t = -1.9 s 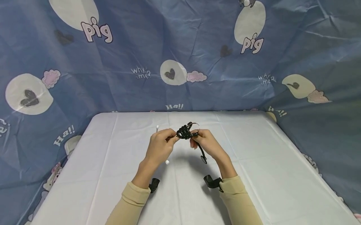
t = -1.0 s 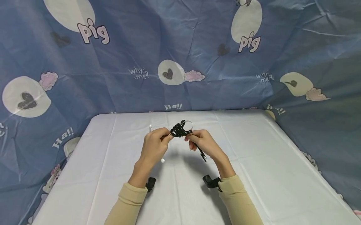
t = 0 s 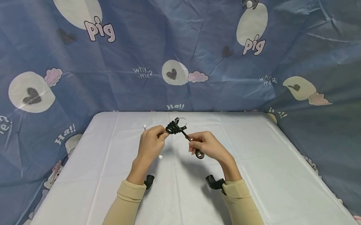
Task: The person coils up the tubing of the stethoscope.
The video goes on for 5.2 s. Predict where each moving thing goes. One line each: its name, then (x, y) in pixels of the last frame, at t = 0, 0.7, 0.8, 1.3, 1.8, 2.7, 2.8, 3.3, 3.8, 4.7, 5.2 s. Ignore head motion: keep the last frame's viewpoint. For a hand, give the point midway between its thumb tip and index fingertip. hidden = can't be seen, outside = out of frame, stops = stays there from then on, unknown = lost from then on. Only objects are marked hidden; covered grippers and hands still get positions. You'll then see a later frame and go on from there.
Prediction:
black stethoscope: (173, 128) (177, 132) (178, 132) (183, 133) (188, 134) (185, 132) (185, 132) (184, 132) (186, 134) stops
left hand: (164, 135) (168, 139) (168, 139) (173, 140) (177, 141) (175, 138) (174, 138) (174, 138) (176, 139) stops
right hand: (183, 141) (185, 144) (185, 143) (188, 135) (194, 130) (193, 126) (192, 127) (190, 130) (191, 131) (193, 130) (194, 127)

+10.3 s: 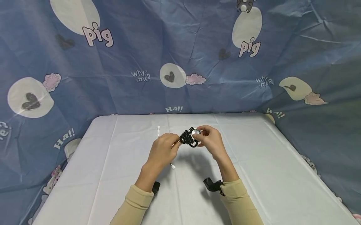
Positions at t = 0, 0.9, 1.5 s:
black stethoscope: (186, 138) (184, 139) (181, 149)
left hand: (176, 143) (175, 141) (172, 151)
right hand: (191, 132) (190, 134) (186, 145)

